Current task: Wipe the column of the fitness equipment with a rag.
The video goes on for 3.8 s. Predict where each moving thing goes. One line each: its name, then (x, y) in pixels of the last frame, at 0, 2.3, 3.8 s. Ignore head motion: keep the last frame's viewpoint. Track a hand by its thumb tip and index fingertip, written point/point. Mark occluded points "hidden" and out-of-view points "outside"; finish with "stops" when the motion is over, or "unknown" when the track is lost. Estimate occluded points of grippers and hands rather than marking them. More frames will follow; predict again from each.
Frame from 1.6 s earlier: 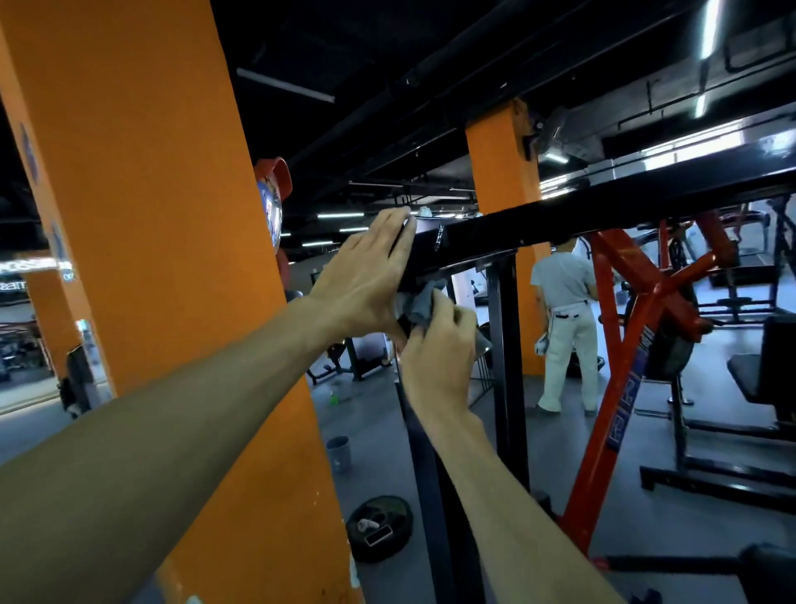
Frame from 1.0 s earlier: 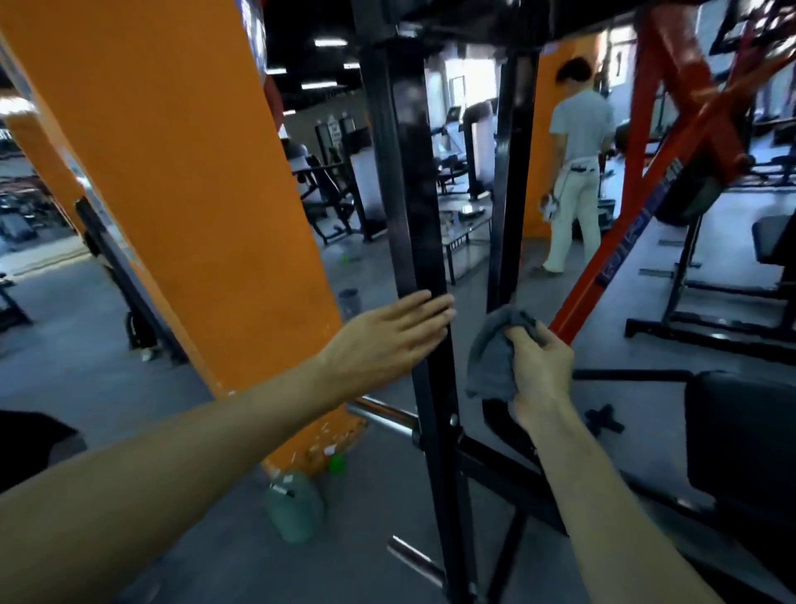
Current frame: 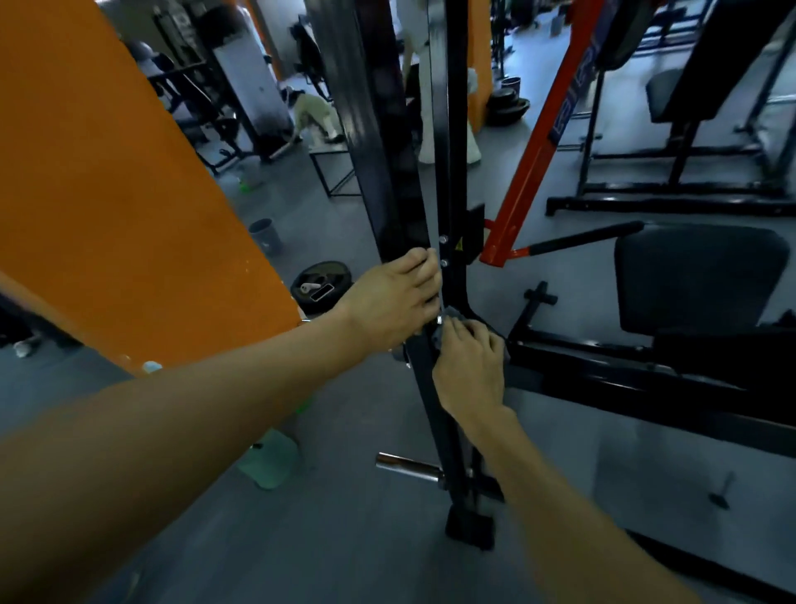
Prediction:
gray cleaning rag: (455, 321) (438, 382) (480, 470)
left hand: (418, 316)/(427, 284) (424, 390)/(437, 361) (454, 480)/(464, 456)
right hand: (450, 359)/(453, 327) (442, 397)/(453, 374) (478, 501)/(481, 479)

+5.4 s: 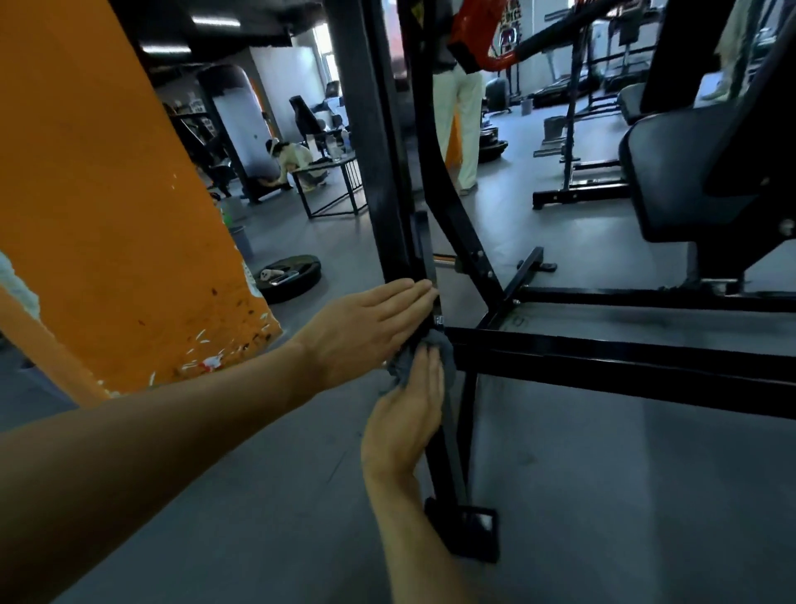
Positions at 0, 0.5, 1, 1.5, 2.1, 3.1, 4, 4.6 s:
gray cleaning rag: hidden (431, 389) (461, 390) (448, 375) (481, 529) (501, 521) (432, 532) (427, 511)

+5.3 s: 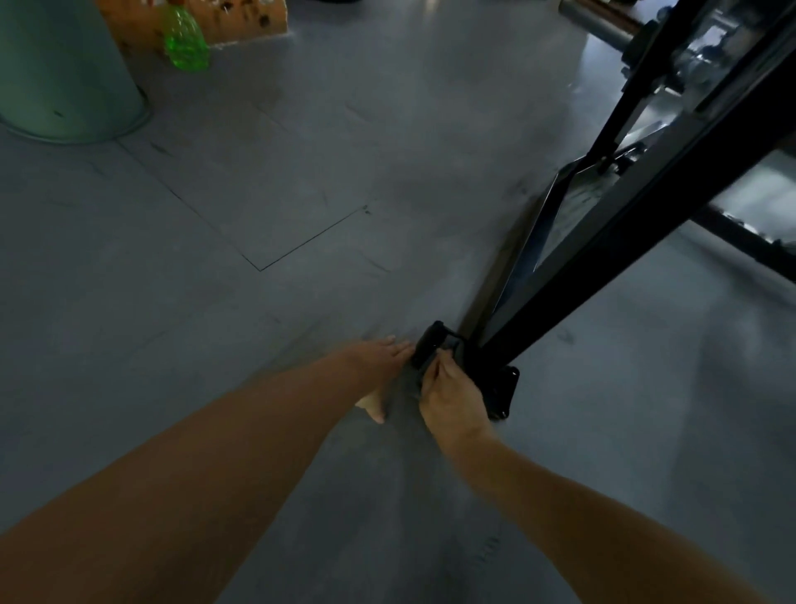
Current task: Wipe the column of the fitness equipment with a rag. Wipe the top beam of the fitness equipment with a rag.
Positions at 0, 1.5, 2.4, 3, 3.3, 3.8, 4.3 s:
gray cleaning rag: (448, 350) outside hidden hidden hidden hidden hidden
left hand: (387, 420)/(413, 341) (790, 414)/(758, 342) unknown
right hand: (433, 401)/(427, 362) outside unknown

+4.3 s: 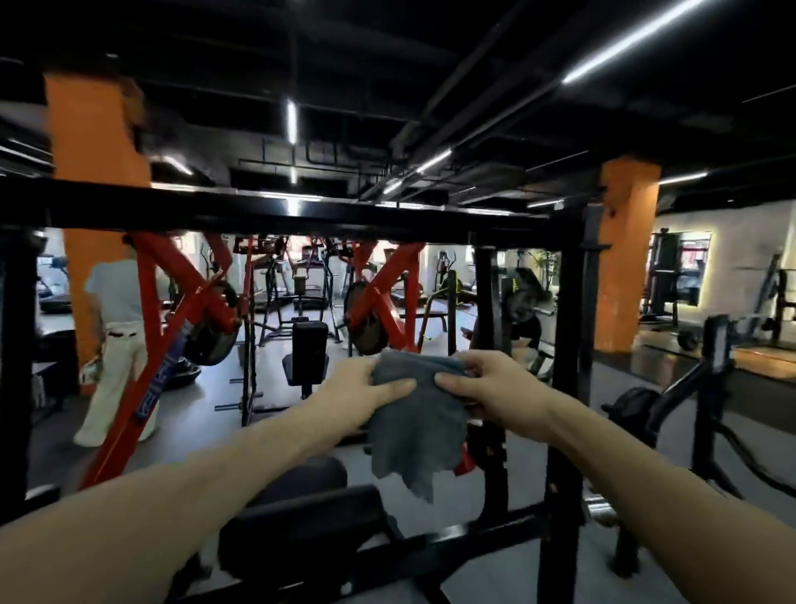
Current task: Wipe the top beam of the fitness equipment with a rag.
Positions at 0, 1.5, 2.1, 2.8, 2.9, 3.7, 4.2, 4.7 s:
gray cleaning rag: (418, 420) (550, 199) (549, 200) (556, 226) (551, 230) (563, 226) (555, 206) (571, 227)
left hand: (415, 380)/(416, 372) (519, 242)/(505, 208) (507, 232)/(502, 206) (496, 245)/(519, 219) (502, 246)/(518, 217) (511, 252)/(516, 216) stops
right hand: (436, 375)/(431, 374) (540, 234)/(539, 201) (540, 237)/(547, 213) (546, 258)/(540, 233) (540, 259)/(538, 237) (567, 259)/(561, 245) (549, 231)/(543, 200) (568, 253)/(564, 245)

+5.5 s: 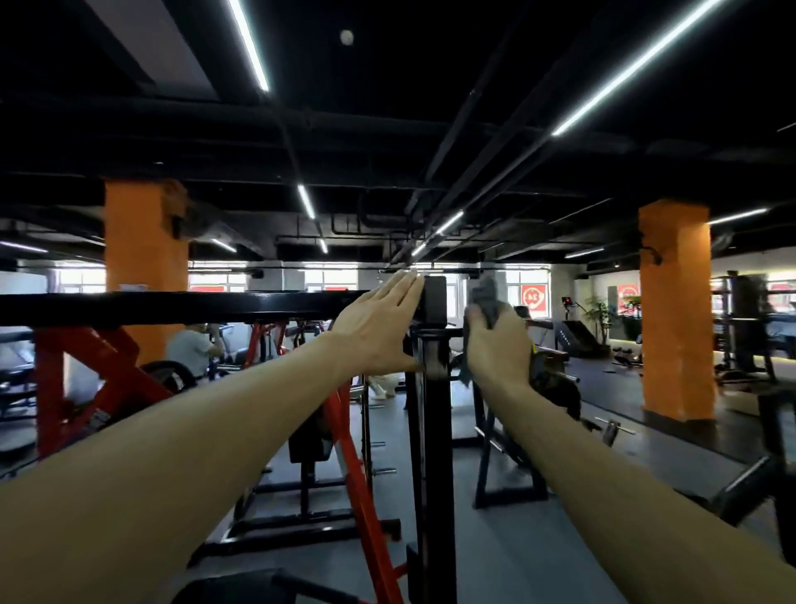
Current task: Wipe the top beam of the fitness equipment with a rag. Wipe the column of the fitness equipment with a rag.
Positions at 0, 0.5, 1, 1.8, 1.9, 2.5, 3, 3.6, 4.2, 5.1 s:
gray cleaning rag: (483, 305) (475, 340) (486, 317) (449, 320) (455, 318) (452, 345) (454, 343) (470, 389) (517, 592) outside
left hand: (430, 361)/(421, 266) (411, 372)/(422, 268) (472, 369)/(459, 263) (459, 369)/(456, 277) (458, 368)/(456, 275) (446, 384)/(458, 279) (446, 384)/(458, 279) (445, 356)/(485, 299) outside/(453, 575) outside/(455, 600)
right hand: (469, 304)/(465, 312) (493, 315)/(476, 333) (490, 308)/(472, 320) (458, 327)/(444, 333) (465, 328)/(445, 325) (449, 344)/(428, 341) (451, 354)/(437, 361) (473, 395)/(456, 395) (516, 589)/outside outside

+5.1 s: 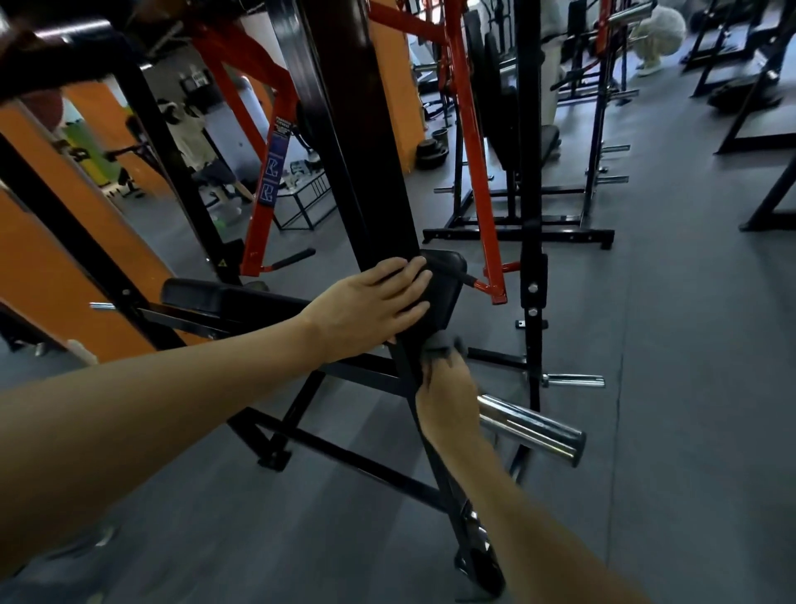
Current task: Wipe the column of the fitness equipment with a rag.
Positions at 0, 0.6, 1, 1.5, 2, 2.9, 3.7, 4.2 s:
gray cleaning rag: (440, 347) (465, 382) (474, 382) (446, 391) (444, 386) (383, 380) (401, 357) (387, 406)
left hand: (393, 318)/(430, 289) (401, 354)/(436, 342) (403, 359)/(424, 341) (407, 358)/(426, 340) (404, 351)/(423, 337) (338, 380)/(365, 348) (330, 386)/(358, 353) (328, 387)/(353, 353)
right hand: (437, 374)/(433, 354) (447, 428)/(453, 394) (430, 396)/(461, 375) (432, 404)/(460, 376) (435, 414)/(447, 397) (381, 403)/(390, 374) (391, 388)/(400, 344) (392, 440)/(377, 396)

